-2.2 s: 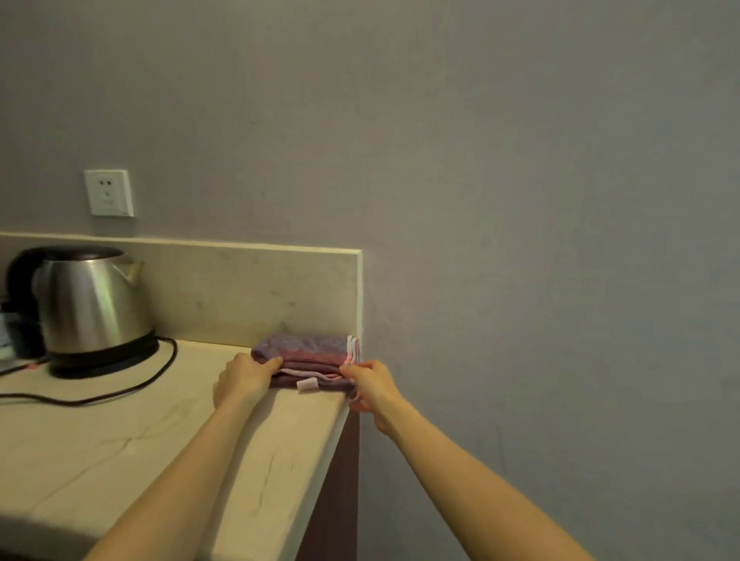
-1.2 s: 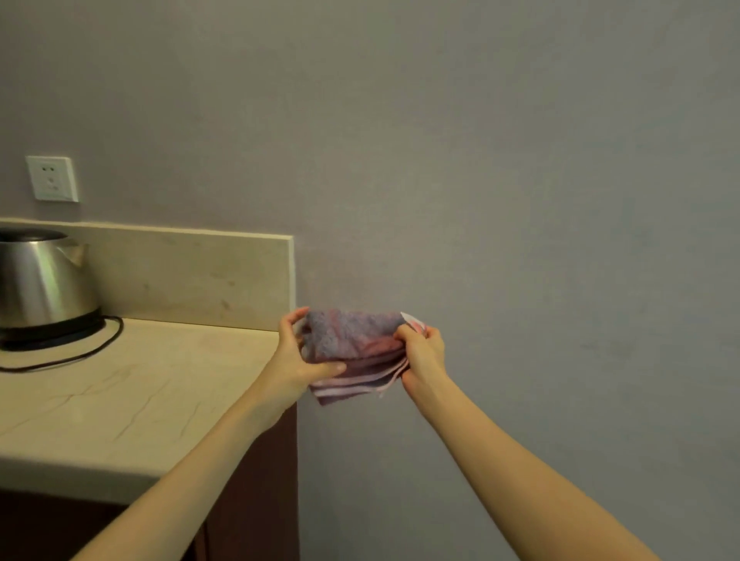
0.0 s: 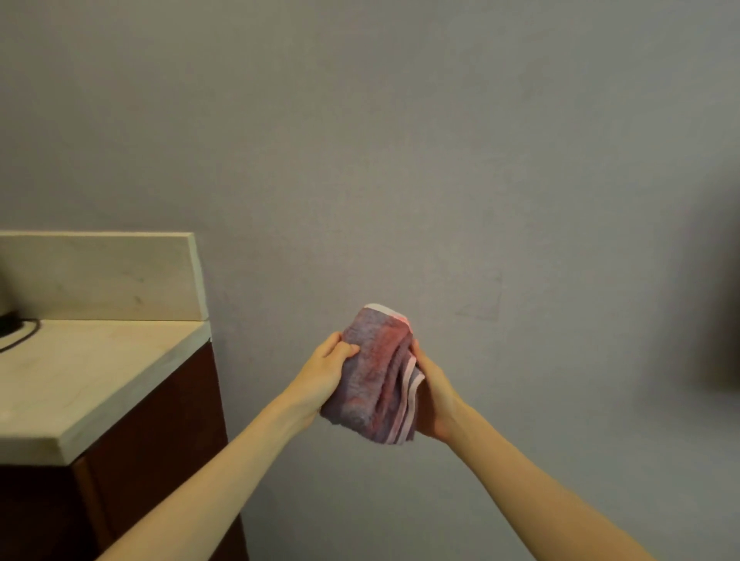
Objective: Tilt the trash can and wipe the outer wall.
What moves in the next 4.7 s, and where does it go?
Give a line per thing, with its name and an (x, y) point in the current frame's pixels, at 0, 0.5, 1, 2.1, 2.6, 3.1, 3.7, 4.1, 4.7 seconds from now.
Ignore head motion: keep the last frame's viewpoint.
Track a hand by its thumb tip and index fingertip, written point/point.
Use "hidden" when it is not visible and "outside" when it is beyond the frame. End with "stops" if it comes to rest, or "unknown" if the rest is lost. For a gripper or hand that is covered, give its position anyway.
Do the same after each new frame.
purple and pink towel: (376, 376) (352, 437) (332, 485) outside outside outside outside outside outside
left hand: (355, 346)/(366, 345) (336, 412)/(340, 414) (318, 453)/(321, 460) outside outside outside outside outside outside
right hand: (408, 339)/(373, 363) (357, 405)/(357, 396) (332, 450)/(340, 442) outside outside outside outside outside outside

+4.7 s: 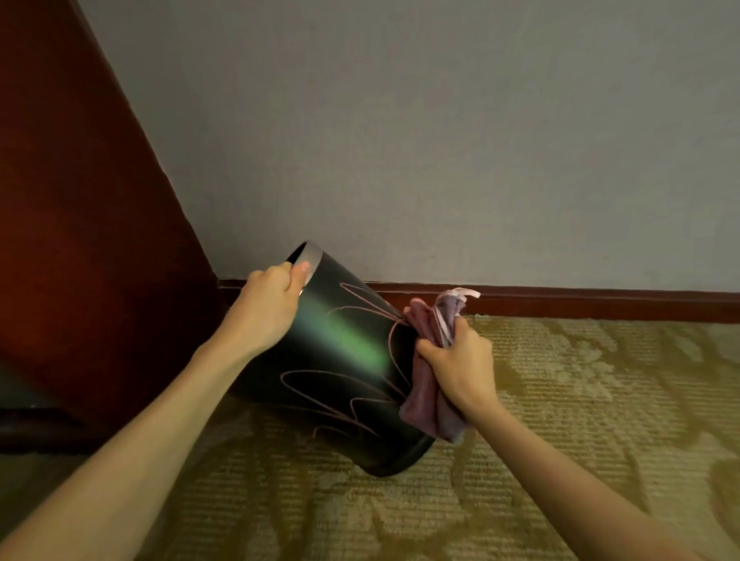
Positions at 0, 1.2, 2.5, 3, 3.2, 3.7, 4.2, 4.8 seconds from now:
purple and pink towel: (434, 364) (414, 366) (385, 352) (399, 307) (394, 303) (389, 316) (382, 341) (385, 298)
black trash can with silver rim: (335, 361) (336, 352) (335, 347) (341, 363) (339, 362) (348, 356) (347, 354) (350, 366)
left hand: (302, 259)/(294, 296) (313, 257)/(314, 281) (303, 253)/(303, 279) (293, 268)/(299, 289) (290, 267)/(293, 290) (312, 258)/(300, 289) (323, 261)/(314, 289) (320, 280)/(308, 310)
right hand: (419, 340)/(444, 334) (402, 343)/(427, 338) (372, 332)/(395, 327) (367, 273)/(395, 270) (362, 277)/(385, 264) (379, 285)/(404, 279) (368, 315)/(394, 313) (344, 271)/(365, 256)

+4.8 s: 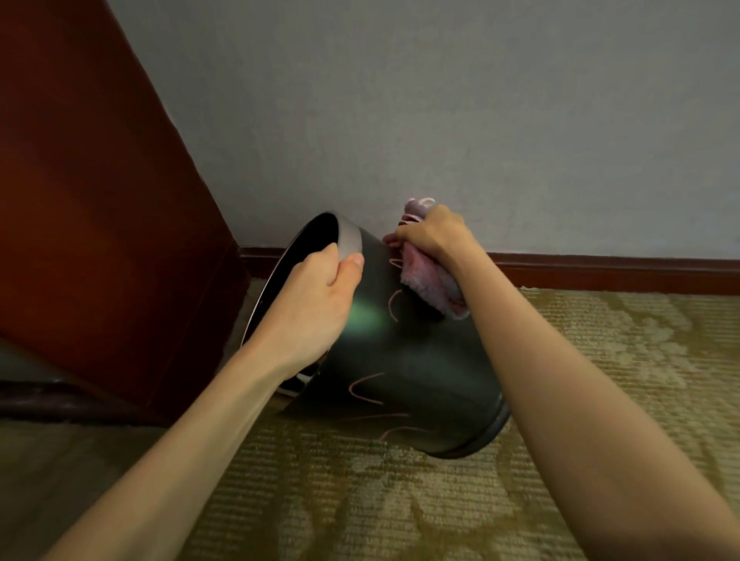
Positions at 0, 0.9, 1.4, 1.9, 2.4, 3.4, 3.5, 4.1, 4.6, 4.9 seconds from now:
purple and pink towel: (428, 268) (435, 327) (417, 277) (391, 243) (364, 246) (387, 241) (392, 240) (407, 271) (463, 338) (482, 320)
left hand: (360, 246)/(343, 282) (383, 225)/(373, 260) (375, 232)/(374, 261) (341, 242)/(339, 273) (324, 233)/(336, 256) (348, 231)/(347, 259) (347, 232)/(352, 259) (327, 218)/(335, 236) (353, 213)/(353, 243) (339, 218)/(340, 241)
right hand: (382, 236)/(404, 219) (421, 313)/(454, 304) (407, 213)/(431, 216) (346, 218)/(368, 207) (355, 211)/(379, 204) (354, 197)/(382, 187) (355, 207)/(379, 193) (398, 239)/(425, 223) (455, 319)/(477, 301) (472, 281)/(491, 282)

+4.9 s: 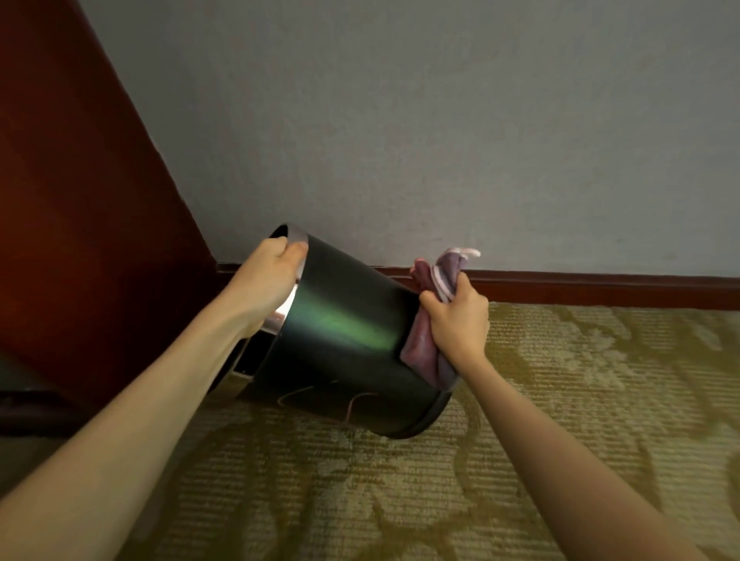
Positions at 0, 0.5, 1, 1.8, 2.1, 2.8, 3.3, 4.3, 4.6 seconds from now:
purple and pink towel: (434, 326) (464, 343) (547, 376) (607, 427) (578, 446) (561, 457) (514, 403) (392, 356) (382, 350)
black trash can with silver rim: (335, 335) (360, 339) (391, 353) (460, 384) (460, 388) (378, 379) (367, 391) (295, 342) (295, 334)
left hand: (302, 234)/(305, 255) (344, 233)/(335, 262) (437, 278)/(428, 296) (542, 396)/(511, 374) (429, 406)/(408, 372) (425, 389)/(371, 401) (394, 300)/(362, 355) (251, 242)/(239, 285) (260, 239)/(249, 278)
right hand: (424, 291)/(441, 292) (462, 308)/(478, 310) (552, 339)/(551, 345) (619, 390)/(622, 399) (588, 406)/(589, 419) (571, 410)/(568, 418) (521, 361)/(522, 368) (386, 330)/(407, 328) (381, 322)/(400, 321)

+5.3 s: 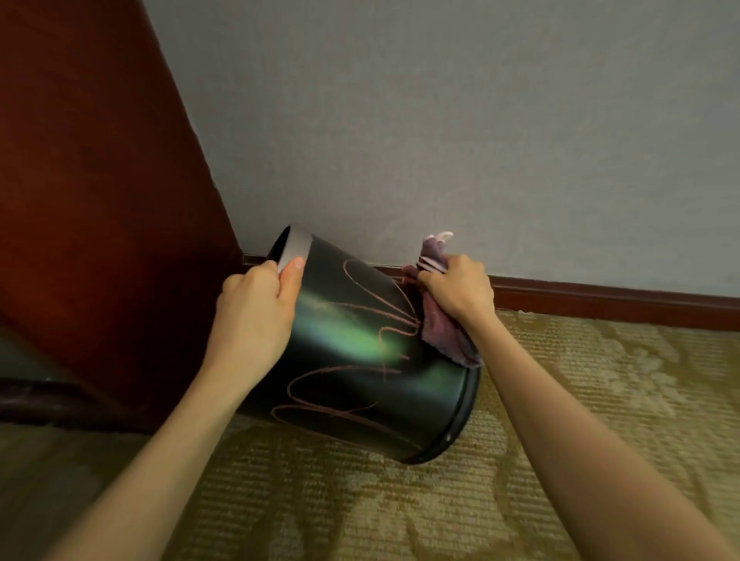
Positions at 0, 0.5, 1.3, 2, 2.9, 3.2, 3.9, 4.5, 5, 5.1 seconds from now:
purple and pink towel: (439, 310) (432, 360) (440, 304) (423, 293) (402, 324) (407, 283) (425, 275) (363, 301) (361, 290) (363, 277)
black trash can with silver rim: (353, 347) (354, 344) (368, 346) (359, 345) (368, 338) (360, 336) stops
left hand: (295, 252)/(283, 295) (323, 235)/(308, 273) (334, 256)/(311, 306) (313, 247)/(297, 292) (341, 234)/(312, 278) (338, 238)/(315, 283) (367, 246)/(343, 294) (320, 225)/(308, 269) (341, 225)/(333, 271) (337, 228)/(335, 273)
right hand: (413, 266)/(435, 273) (435, 333)/(456, 331) (405, 262)/(429, 258) (390, 253)/(411, 262) (396, 290)/(418, 277) (387, 233)/(412, 240) (386, 243)/(408, 245) (355, 273)/(372, 267) (364, 239)/(386, 234) (363, 220)/(382, 230)

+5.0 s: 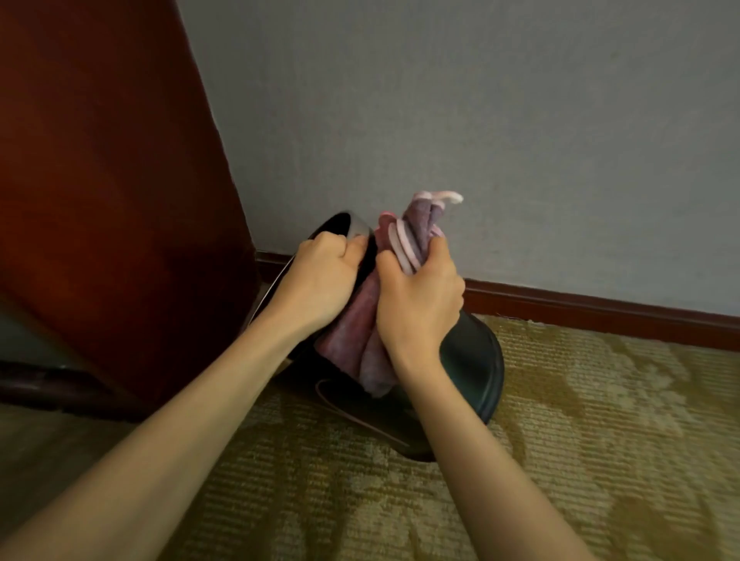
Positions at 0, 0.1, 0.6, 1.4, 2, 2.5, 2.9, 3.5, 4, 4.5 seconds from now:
purple and pink towel: (379, 295) (381, 282) (387, 251) (444, 289) (446, 306) (426, 322) (394, 328) (446, 307) (502, 396) (560, 455)
black trash can with silver rim: (372, 342) (374, 342) (357, 340) (371, 350) (366, 355) (380, 352) (380, 351) (380, 355) (398, 364) (459, 388)
left hand: (362, 229)/(352, 275) (358, 232)/(353, 277) (345, 247)/(330, 294) (345, 257)/(330, 310) (319, 249)/(317, 294) (362, 243)/(349, 294) (361, 252)/(344, 303) (333, 256)/(323, 298) (401, 256)/(375, 308) (534, 331)/(507, 358)
right hand: (385, 244)/(407, 240) (385, 226)/(403, 235) (361, 219)/(373, 218) (434, 267)/(438, 268) (427, 263)/(450, 272) (432, 281)/(452, 273) (387, 291)/(419, 279) (430, 262)/(450, 259) (510, 366)/(531, 363) (573, 416)/(581, 410)

